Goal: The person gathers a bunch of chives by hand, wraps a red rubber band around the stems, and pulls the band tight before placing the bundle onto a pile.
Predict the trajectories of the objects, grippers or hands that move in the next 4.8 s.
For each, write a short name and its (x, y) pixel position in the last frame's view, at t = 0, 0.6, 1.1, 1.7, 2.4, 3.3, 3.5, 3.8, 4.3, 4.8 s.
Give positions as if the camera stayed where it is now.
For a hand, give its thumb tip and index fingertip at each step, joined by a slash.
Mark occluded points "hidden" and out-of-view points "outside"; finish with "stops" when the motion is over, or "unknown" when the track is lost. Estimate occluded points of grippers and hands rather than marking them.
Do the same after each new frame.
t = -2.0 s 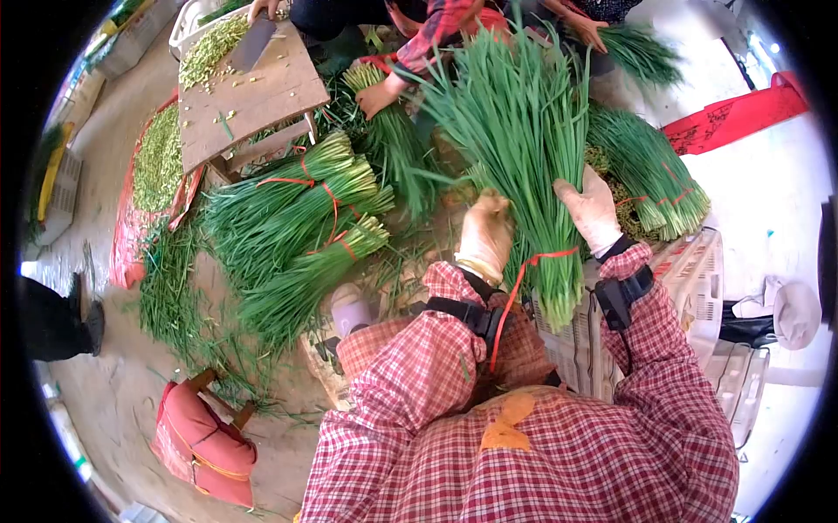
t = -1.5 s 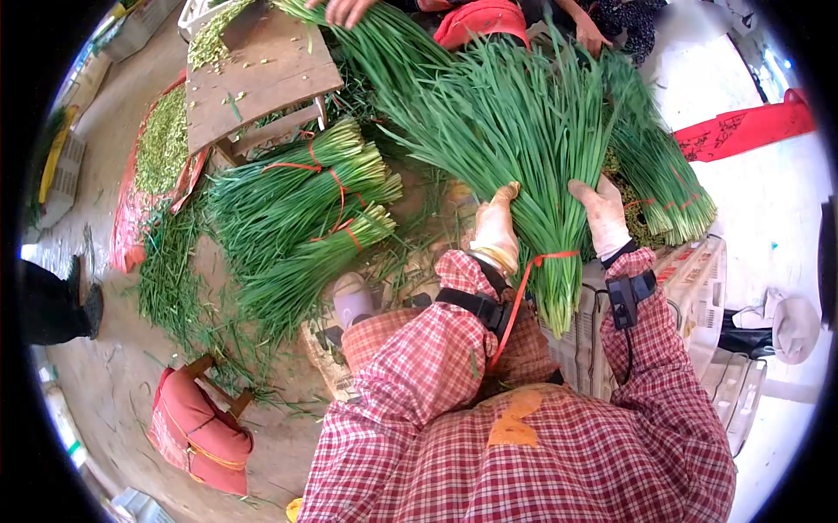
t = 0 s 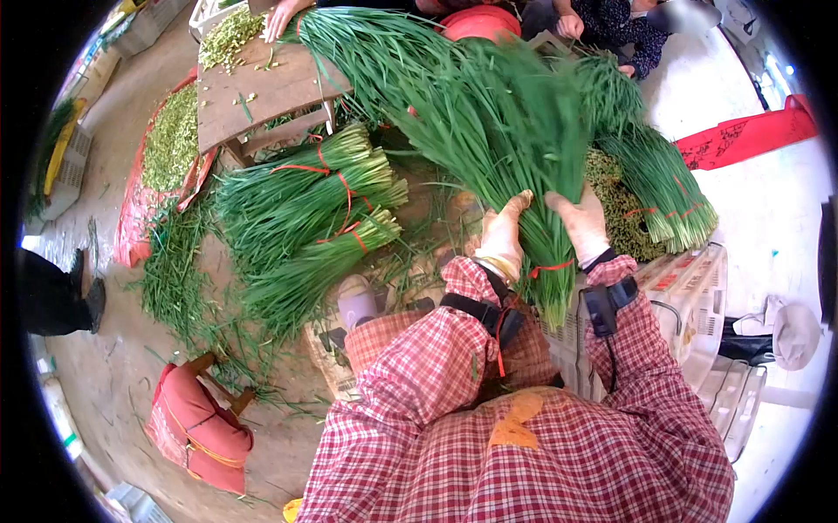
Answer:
chive bundle tied with red band: (530, 183) (534, 177) (528, 180) (528, 177) (541, 180) (535, 173) (534, 177) (544, 173) (520, 170) (519, 169)
left hand: (524, 192)/(527, 193) (534, 202)/(533, 200) (539, 202)/(534, 197) (532, 200)/(526, 198) (524, 182)/(528, 180) (521, 194)/(530, 193) (513, 197)/(526, 196) (534, 192)/(533, 189) (517, 189)/(520, 189) (517, 190)/(523, 192)
right hand: (553, 196)/(565, 177) (618, 130)/(638, 105) (551, 35)/(539, 24) (566, 17)/(551, 14) (551, 200)/(552, 177) (594, 206)/(589, 181) (566, 213)/(558, 192) (560, 207)/(565, 181) (579, 195)/(583, 169) (592, 227)/(598, 207)

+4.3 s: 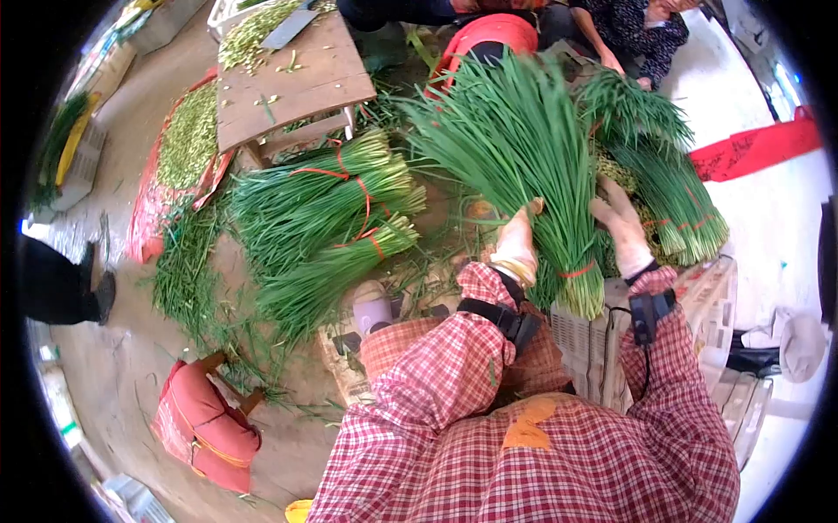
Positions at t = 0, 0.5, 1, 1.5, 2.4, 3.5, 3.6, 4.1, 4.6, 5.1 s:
chive bundle tied with red band: (540, 180) (539, 179) (538, 168) (536, 173) (527, 196) (513, 182) (512, 182) (461, 103) (334, 258) (333, 256)
left hand: (537, 199)/(539, 199) (537, 199)/(542, 202) (541, 199)/(540, 202) (530, 207)/(520, 207) (496, 189)/(512, 183) (495, 184)/(499, 175) (502, 183)/(510, 176) (489, 200)/(517, 193) (539, 313)/(536, 318) (543, 340)/(534, 339)
right hand: (597, 205)/(600, 181) (608, 237)/(614, 218) (562, 164)/(579, 155) (595, 167)/(601, 158) (604, 220)/(612, 201) (574, 220)/(579, 150) (571, 223)/(565, 161) (532, 153)/(495, 92) (386, 238)/(357, 215) (514, 273)/(514, 265)

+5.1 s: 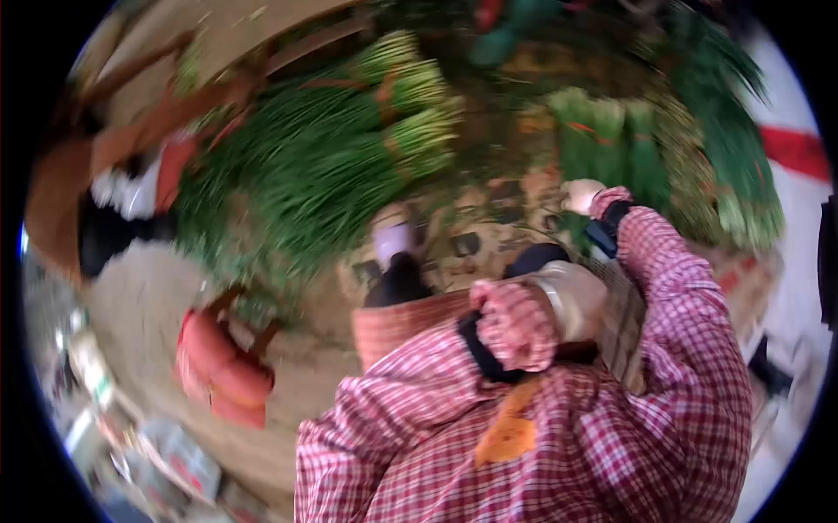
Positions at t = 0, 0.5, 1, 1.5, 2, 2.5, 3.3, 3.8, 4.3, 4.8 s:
chive bundle tied with red band: (589, 157) (589, 157) (606, 149) (653, 132) (666, 125) (647, 107) (650, 108) (637, 103) (626, 97) (610, 89)
left hand: (589, 326)/(579, 319) (650, 256)/(647, 246) (645, 228)/(639, 217) (656, 139)/(661, 146) (643, 122)/(640, 117) (638, 128)/(630, 111) (643, 124)/(635, 117) (625, 125)/(629, 123) (632, 125)/(629, 117) (611, 119)/(608, 112)
right hand: (566, 209)/(566, 198) (621, 168)/(633, 158) (616, 148)/(639, 143) (695, 207)/(693, 174) (688, 167)/(677, 124) (722, 149)/(724, 121) (669, 150)/(676, 117) (683, 147)/(678, 122) (681, 97)/(708, 62) (667, 80)/(663, 72)

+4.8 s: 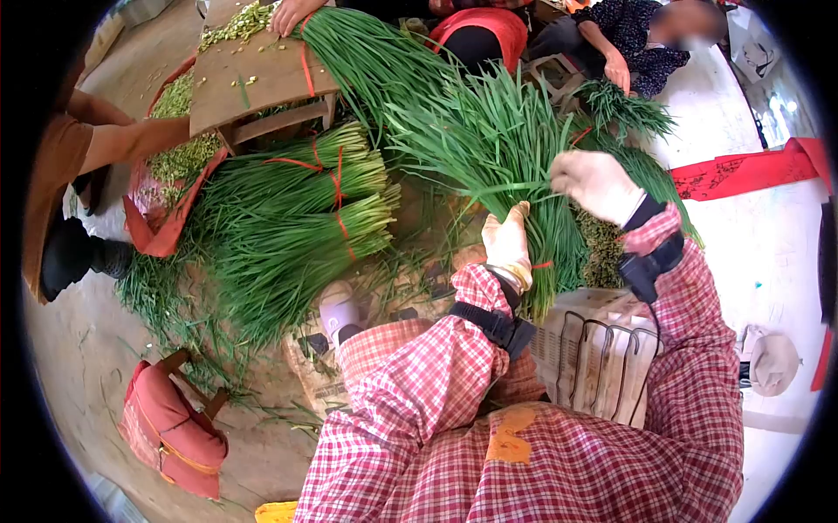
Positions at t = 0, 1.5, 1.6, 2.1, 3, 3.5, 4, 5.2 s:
left hand: (522, 201)/(520, 196) (526, 206)/(519, 196) (526, 208)/(520, 199) (527, 203)/(520, 193) (534, 213)/(529, 197) (536, 214)/(531, 200) (539, 216)/(535, 201) (526, 203)/(517, 197)
right hand: (559, 169)/(558, 164) (583, 64)/(587, 47) (573, 68)/(574, 46) (575, 94)/(568, 86) (502, 56)/(507, 45) (494, 28)/(489, 22) (514, 32)/(507, 22) (577, 155)/(576, 139)

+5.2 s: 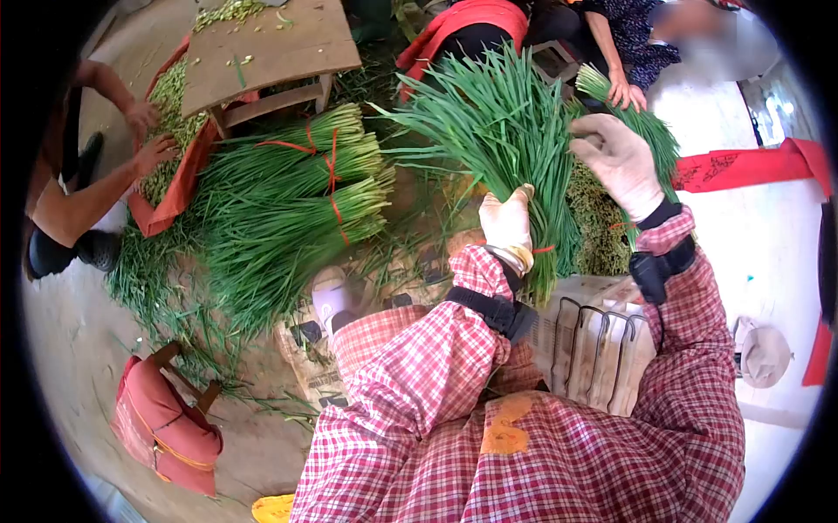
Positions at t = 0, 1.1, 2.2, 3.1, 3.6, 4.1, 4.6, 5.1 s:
chive bundle tied with red band: (513, 167) (558, 176) (489, 161) (527, 176) (548, 169) (539, 164) (522, 156) (558, 161)
left hand: (526, 186)/(517, 179) (555, 175)/(538, 174) (495, 171)/(502, 174) (523, 187)/(516, 186) (518, 173)/(526, 173) (522, 169)/(524, 169) (518, 163)/(511, 162) (490, 150)/(508, 149)
right hand: (581, 138)/(580, 122) (568, 188)/(568, 171) (509, 196)/(526, 178) (543, 185)/(555, 175) (568, 174)/(564, 169) (628, 177)/(636, 155) (628, 88)/(621, 79) (579, 186)/(572, 173)

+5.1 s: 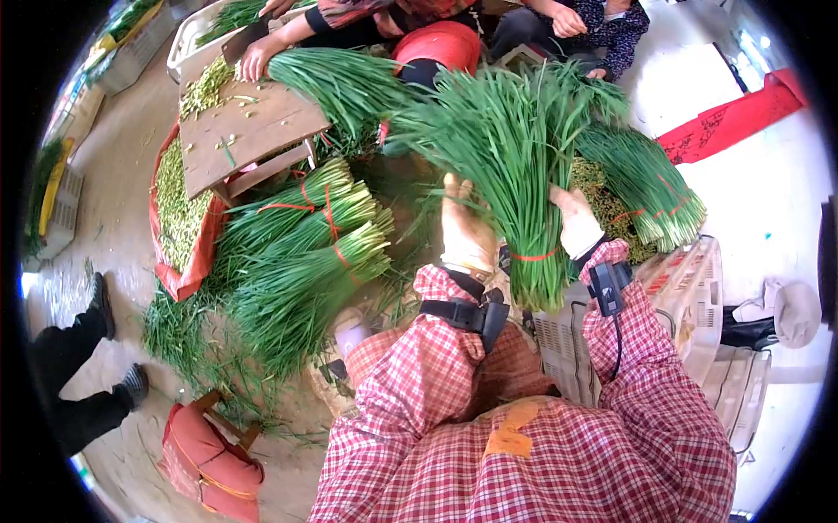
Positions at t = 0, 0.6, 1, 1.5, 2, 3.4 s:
chive bundle tied with red band: (521, 177) (516, 193) (498, 184) (513, 177) (506, 184) (514, 169)
left hand: (453, 182)/(472, 176) (487, 194)/(497, 193) (486, 193)/(492, 192) (473, 193)/(481, 185) (473, 193)/(486, 192) (511, 194)/(488, 185)
right hand: (545, 196)/(538, 184) (542, 200)/(534, 192) (559, 205)/(546, 189) (542, 183)/(539, 168) (521, 199)/(520, 187) (527, 174)/(533, 161)

